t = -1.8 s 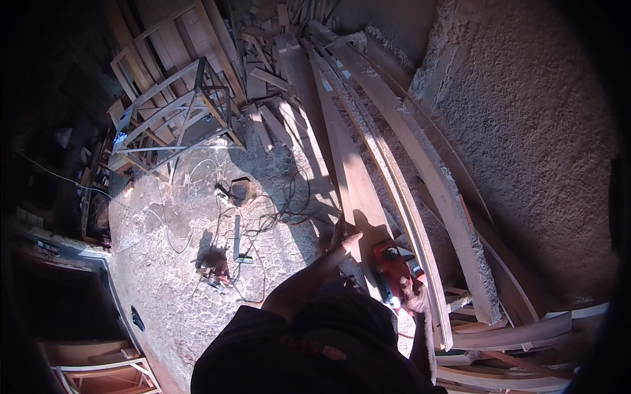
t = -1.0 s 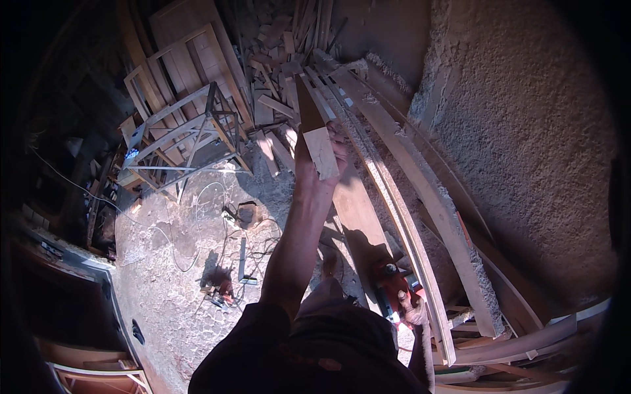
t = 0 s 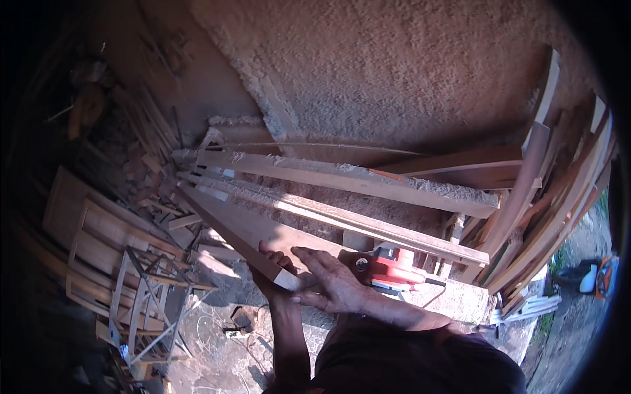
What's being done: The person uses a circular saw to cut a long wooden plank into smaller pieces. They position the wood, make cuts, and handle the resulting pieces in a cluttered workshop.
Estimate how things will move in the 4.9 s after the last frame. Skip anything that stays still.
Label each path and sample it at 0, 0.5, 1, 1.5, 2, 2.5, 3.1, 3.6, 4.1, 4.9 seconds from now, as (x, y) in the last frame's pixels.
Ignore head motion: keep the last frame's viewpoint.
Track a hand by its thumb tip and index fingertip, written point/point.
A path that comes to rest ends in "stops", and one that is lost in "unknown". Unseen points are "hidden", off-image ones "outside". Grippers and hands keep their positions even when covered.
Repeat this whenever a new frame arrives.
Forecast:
planed wooden beam: (235, 239) (292, 273) (385, 268) (519, 249) (542, 247) (540, 231) (541, 207) stops
reddish-brown wooden beam: (449, 163) (449, 163) (449, 163) (449, 163) (449, 163) (449, 163) (449, 163) (449, 163) (456, 168) (438, 150)
left hand: (255, 256)/(268, 247) (232, 234)/(252, 231) (340, 238)/(371, 218) (553, 190)/(546, 180) (557, 262)/(550, 246) (467, 304)/(465, 284) (466, 317)/(466, 288) (465, 322)/(466, 295) (471, 317)/(472, 294) (476, 310)/(475, 291)
right hand: (297, 297)/(298, 250) (375, 338)/(379, 313) (447, 339)/(458, 324) (509, 297)/(519, 286) (538, 261)/(549, 254) (540, 231)/(550, 226) (523, 247)/(533, 242) (503, 208)/(502, 195) (522, 158)/(518, 146) (498, 141)/(493, 134)

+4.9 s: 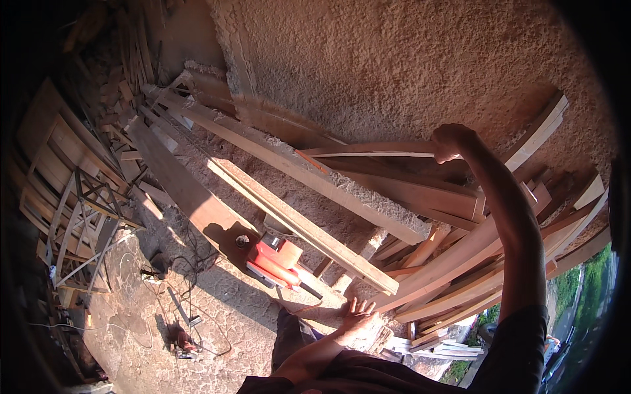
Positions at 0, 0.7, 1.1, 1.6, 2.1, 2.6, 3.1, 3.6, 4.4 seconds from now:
reddish-brown wooden beam: (380, 150) (388, 124) (381, 142) (265, 204) (183, 222) (113, 182) (128, 193) (198, 209) (203, 215)
red electric planer: (274, 261) (274, 261) (274, 261) (274, 261) (274, 261) (266, 252) (277, 256) (333, 307) (323, 310)
left hand: (370, 331)/(375, 311) (337, 127)/(356, 128) (369, 131)/(378, 135) (240, 187)/(244, 190) (181, 237)/(198, 227) (92, 188)/(102, 182) (102, 192)/(125, 184) (218, 222)/(216, 225) (215, 223)/(210, 225)
right hand: (445, 160)/(443, 150) (450, 105)/(460, 88) (521, 221)/(531, 200) (376, 313)/(371, 279) (206, 291)/(208, 255) (271, 260)/(279, 229) (284, 271)/(284, 250) (348, 330)/(348, 306) (337, 332)/(337, 313)

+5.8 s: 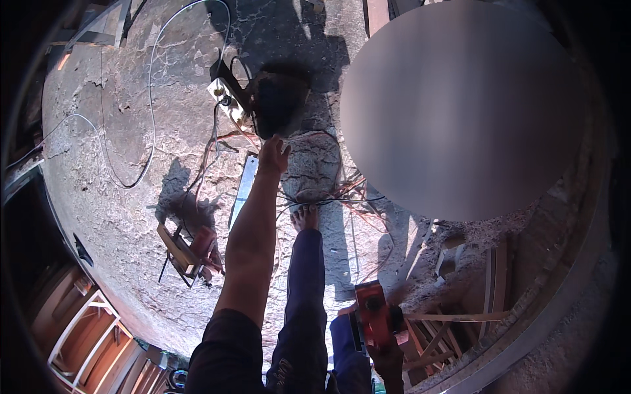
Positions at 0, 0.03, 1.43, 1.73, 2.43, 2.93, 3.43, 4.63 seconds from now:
red electric planer: (377, 315) (377, 316) (302, 310) (266, 286) (251, 282) (251, 282) hidden hidden
long thin wooden strip: (505, 382) (505, 382) (505, 382) (505, 382) (505, 382) (503, 337) (505, 360) (493, 364)
left hand: (274, 133)/(273, 130) (277, 133)/(274, 129) (301, 363)/(290, 354) (300, 373)/(291, 365) (285, 361)/(272, 347) (346, 369)/(340, 354) (440, 387)/(445, 373) (574, 233)/(563, 209)
right hand: (367, 344)/(380, 332) (368, 345)/(382, 332) (305, 340)/(293, 328) (270, 314)/(259, 307) (354, 379)/(359, 371) (450, 354)/(467, 347) (456, 373)/(460, 364) (435, 390)/(445, 382)

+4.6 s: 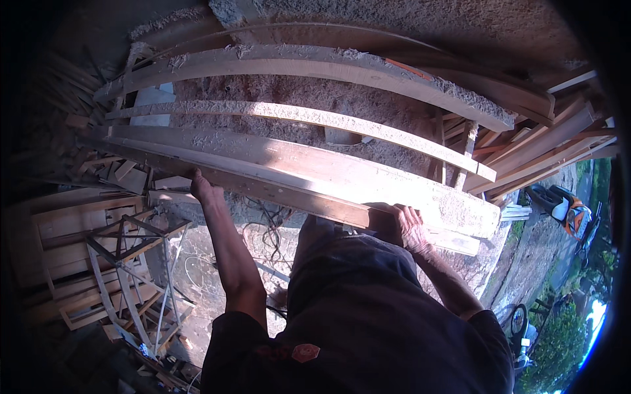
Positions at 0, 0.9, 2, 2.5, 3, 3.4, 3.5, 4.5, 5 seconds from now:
long thin wooden strip: (296, 199) (298, 193) (254, 173) (253, 174) (241, 177) (250, 180) (250, 180) (249, 181) (239, 176)
left hand: (194, 167)/(196, 166) (196, 160)/(201, 164) (198, 152)/(196, 154) (201, 149)/(187, 164) (178, 147)/(161, 160) stops
right hand: (394, 220)/(390, 205) (388, 228)/(394, 206) (393, 228)/(400, 206) (394, 224)/(405, 203) (395, 229)/(403, 204) (388, 228)/(395, 203) (364, 223)/(370, 194) (276, 199)/(273, 173) (279, 198)/(280, 173)

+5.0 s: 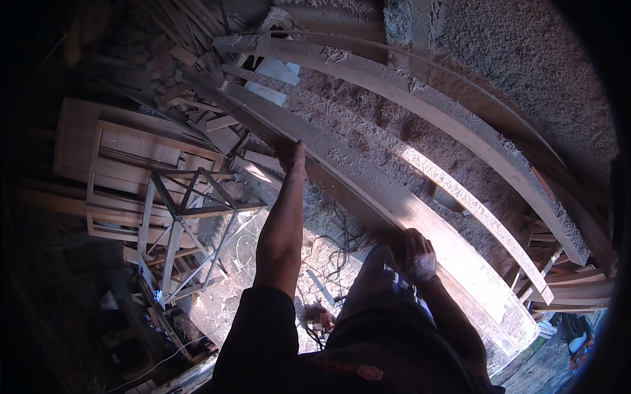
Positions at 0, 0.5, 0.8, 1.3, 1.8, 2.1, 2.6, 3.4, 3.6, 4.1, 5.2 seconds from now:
long thin wooden strip: (355, 202) (348, 198) (349, 199) (347, 200) (352, 198) (354, 200) (353, 198) (381, 230) (389, 233) (401, 242) (379, 230)
left hand: (303, 142)/(280, 147) (306, 144)/(283, 152) (306, 146)/(283, 155) (309, 149)/(283, 153) (305, 145)/(283, 154) (307, 144)/(282, 152) (301, 142)/(275, 147) (291, 133)/(286, 135) (293, 133)/(288, 135) unknown
right hand: (394, 252)/(407, 230) (399, 251)/(411, 232) (397, 251)/(411, 233) (397, 254)/(412, 233) (398, 251)/(410, 232) (398, 252)/(411, 232) (395, 251)/(405, 231) (387, 247)/(398, 230) (417, 273)/(434, 255) (434, 291)/(447, 277) (438, 293)/(453, 274)

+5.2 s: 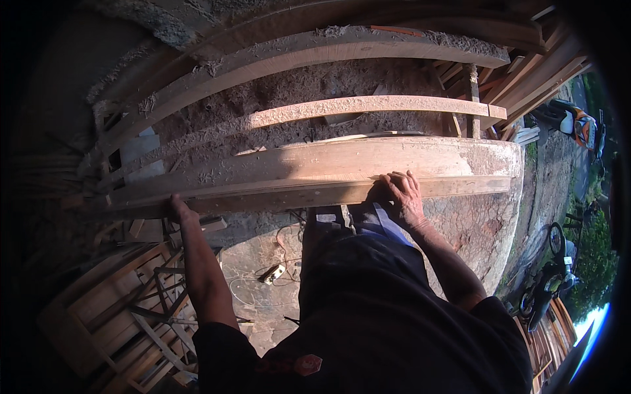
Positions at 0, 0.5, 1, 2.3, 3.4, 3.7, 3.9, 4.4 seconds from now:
long thin wooden strip: (291, 197) (265, 197) (259, 194) (280, 195) (186, 202) (166, 200) stops
orange pencil: (396, 31) (396, 31) (396, 31) (396, 31) (150, 158) (116, 186) (116, 197) (122, 193)
left hand: (175, 188)/(175, 192) (181, 190)/(174, 201) (185, 189)/(180, 209) (189, 196)/(172, 192) (202, 192)/(162, 194) (204, 189)/(164, 194) (203, 191)/(165, 198) (206, 188)/(168, 192)
right hand: (389, 200)/(384, 175) (392, 197)/(391, 171) (394, 194)/(394, 170) (398, 89)/(396, 67) (153, 163)/(151, 162) (116, 189)/(119, 188) (115, 199)/(119, 197) (124, 192)/(127, 189)

